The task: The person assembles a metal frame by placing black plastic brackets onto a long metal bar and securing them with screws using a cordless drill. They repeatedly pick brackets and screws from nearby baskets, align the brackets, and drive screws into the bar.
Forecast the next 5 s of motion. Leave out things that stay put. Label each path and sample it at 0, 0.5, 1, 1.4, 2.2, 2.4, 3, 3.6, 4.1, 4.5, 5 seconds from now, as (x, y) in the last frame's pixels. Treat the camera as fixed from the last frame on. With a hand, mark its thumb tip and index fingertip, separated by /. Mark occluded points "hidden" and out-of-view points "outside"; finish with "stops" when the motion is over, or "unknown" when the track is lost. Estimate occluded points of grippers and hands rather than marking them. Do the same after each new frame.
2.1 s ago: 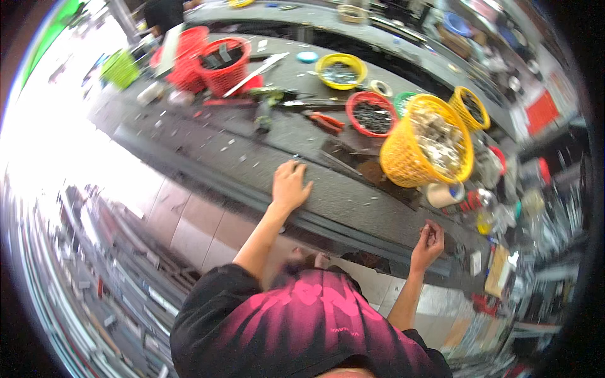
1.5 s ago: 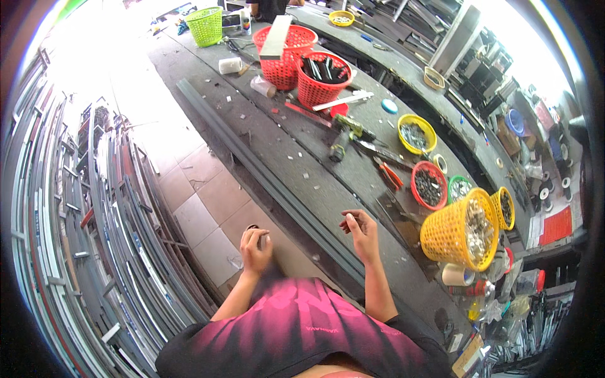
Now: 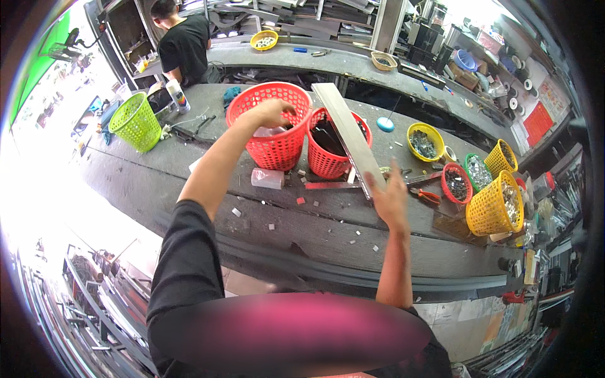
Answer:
black plastic bracket: hidden hidden hidden hidden hidden hidden (253, 221) (198, 206) stops
black plastic bracket: hidden hidden hidden hidden hidden hidden (251, 224) (199, 197) stops
black plastic bracket: hidden hidden hidden hidden hidden hidden hidden hidden (264, 219) (272, 225) (281, 232)
black plastic bracket: hidden hidden hidden hidden hidden hidden hidden hidden (267, 230) (272, 236) (277, 243)
black plastic bracket: hidden hidden hidden hidden (317, 102) (298, 181) (290, 207) (267, 226) (297, 235) (315, 244) (344, 247)
left hand: (287, 124)/(294, 114) (284, 143)/(282, 137) (287, 127)/(281, 134) (299, 140)/(295, 131) (259, 107)/(265, 108) (264, 171)/(286, 173) (257, 210)/(265, 216) (237, 209)/(247, 203) (272, 220)/(279, 220) (298, 233)/(304, 225) (334, 233)/(345, 237)
right hand: (367, 174)/(395, 158) (281, 119)/(278, 116) (305, 140)/(306, 136) (313, 137)/(313, 133) (297, 106)/(311, 102) (286, 174)/(291, 174) (278, 205)/(283, 207) (256, 216)/(265, 221) (286, 226)/(292, 228) (323, 228)/(317, 235) (346, 247)/(353, 240)

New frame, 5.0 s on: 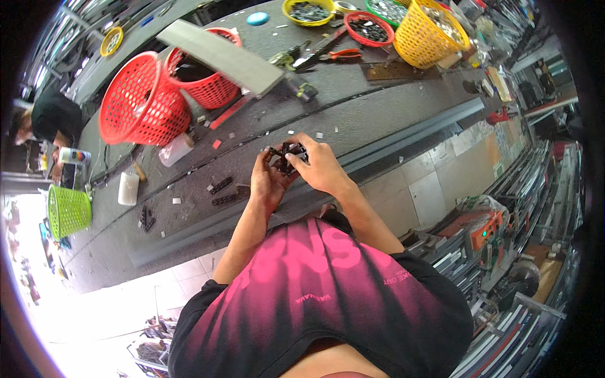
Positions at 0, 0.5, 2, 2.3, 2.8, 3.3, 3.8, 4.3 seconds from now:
black plastic bracket: (150, 224) (150, 224) (158, 215) (147, 239) (141, 249) stops
black plastic bracket: (145, 215) (145, 215) (145, 215) (145, 215) (145, 215) (144, 220) (154, 249) (154, 253)
black plastic bracket: (286, 157) (372, 125) hidden hidden hidden hidden hidden hidden
left hand: (269, 150)/(282, 146) (371, 119)/(369, 114) (141, 259)/(135, 260) (144, 254)/(140, 252) stops
right hand: (286, 156)/(290, 144) (411, 120)/(408, 118) (166, 213)/(162, 206) (153, 239)/(151, 232) (147, 247)/(144, 243) (148, 222)/(143, 217) (162, 245)/(158, 240) (164, 251)/(160, 246)

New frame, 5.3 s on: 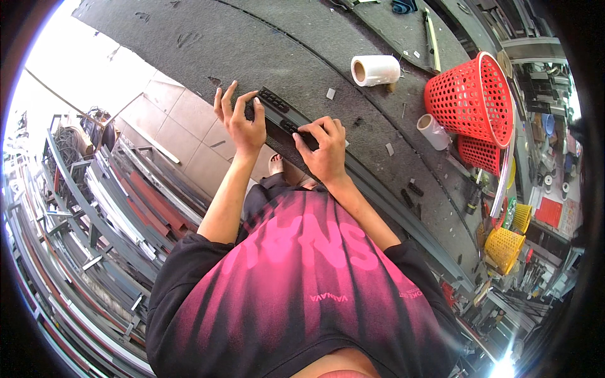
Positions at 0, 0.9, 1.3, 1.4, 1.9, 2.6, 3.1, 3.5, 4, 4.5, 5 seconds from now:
black plastic bracket: (274, 100) (274, 100) (274, 100) (274, 100) (295, 114) (302, 119) stops
left hand: (256, 100)/(255, 93) (256, 100)/(255, 93) (255, 101)/(255, 93) (255, 101)/(256, 93) (252, 104)/(256, 92) (252, 104)/(256, 93) (254, 104)/(240, 85) (309, 184)/(429, 331) (482, 271)/(501, 344) (432, 252)/(431, 244) (426, 252)/(427, 243)
right hand: (296, 136)/(301, 131) (294, 134)/(300, 129) (294, 134)/(300, 126) (297, 130)/(300, 119) (315, 131)/(304, 119) (321, 136)/(313, 124) (328, 137)/(327, 120) (390, 158)/(392, 148) (436, 223)/(440, 216) (461, 190)/(474, 192) (470, 195)/(479, 196)

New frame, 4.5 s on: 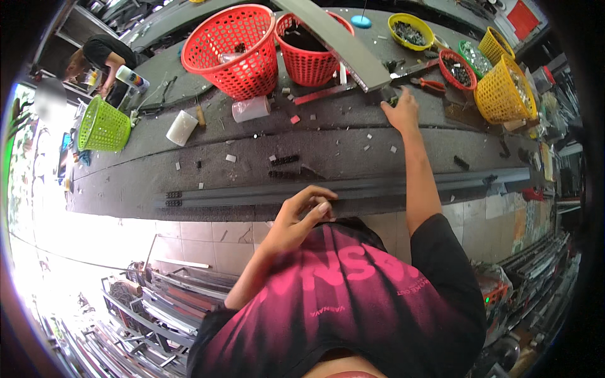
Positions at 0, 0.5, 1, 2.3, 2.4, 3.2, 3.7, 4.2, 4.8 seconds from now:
green cordless drill: (389, 91) (400, 76) (483, 213) (491, 195) (474, 206) (462, 233) (457, 231) (453, 228) (452, 219)
shallow yellow basket of screws: (410, 31) (410, 31) (410, 31) (355, 140) (354, 140) (360, 137) stops
left hand: (324, 207)/(331, 197) (330, 210)/(336, 198) (415, 82)/(407, 76) (326, 149)/(327, 139) (323, 150)/(319, 142) (335, 139)/(337, 131) (329, 142)/(331, 134) (323, 144)/(330, 128) (334, 144)/(333, 132)
right hand: (382, 103)/(400, 88) (389, 97)/(404, 86) (466, 212)/(465, 203) (477, 194)/(467, 189) (459, 204)/(445, 205) (445, 227)/(437, 225) (441, 225)/(434, 227) (436, 220)/(432, 220) (435, 213)/(430, 214)

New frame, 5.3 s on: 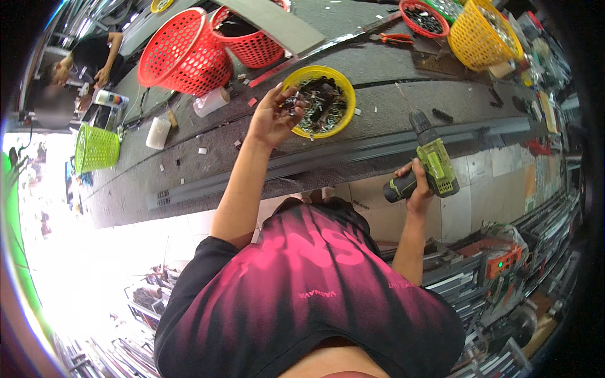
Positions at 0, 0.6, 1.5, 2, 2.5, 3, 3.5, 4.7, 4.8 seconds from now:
green cordless drill: (433, 163) (398, 144) (199, 172) (194, 192) (184, 204) (209, 224) (215, 218) (162, 186) (159, 187)
handful of small silver screws: (288, 109) (228, 133) (168, 165) (161, 167) stops
left hand: (277, 85)/(293, 89) (263, 119)/(262, 128) (169, 162)/(169, 154) (149, 175)/(153, 169) (144, 175)/(148, 170) (123, 181)/(138, 165) (171, 193)/(169, 185) (176, 194)/(175, 187) (176, 194)/(175, 188)
right hand: (415, 160)/(412, 158) (376, 151)/(371, 144) (194, 187)/(197, 183) (189, 208)/(192, 203) (179, 213)/(181, 207) (202, 235)/(204, 227) (207, 230)/(211, 223) (161, 204)/(170, 191) (162, 202)/(166, 186)

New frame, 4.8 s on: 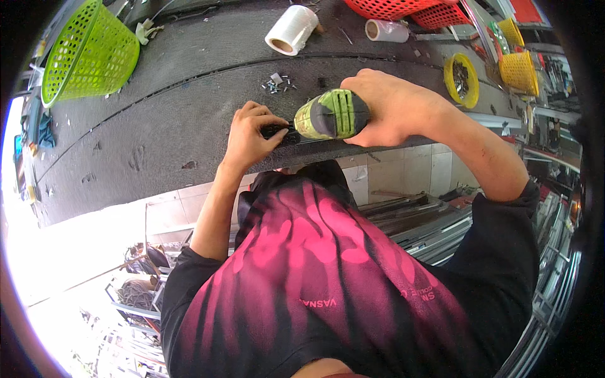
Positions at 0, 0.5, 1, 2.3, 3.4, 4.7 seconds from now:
green cordless drill: (329, 115) (325, 127) (426, 126) (384, 169) (380, 164) (332, 161)
left hand: (282, 132)/(283, 123) (285, 131)/(285, 124) (284, 126)/(282, 115) (273, 124)/(277, 120) (286, 140)/(286, 131) (289, 145)/(289, 136)
right hand: (355, 141)/(348, 115) (350, 132)/(346, 111) (397, 143)/(407, 90) (367, 191)/(363, 138) (367, 186)/(365, 139) (358, 167)/(303, 133)

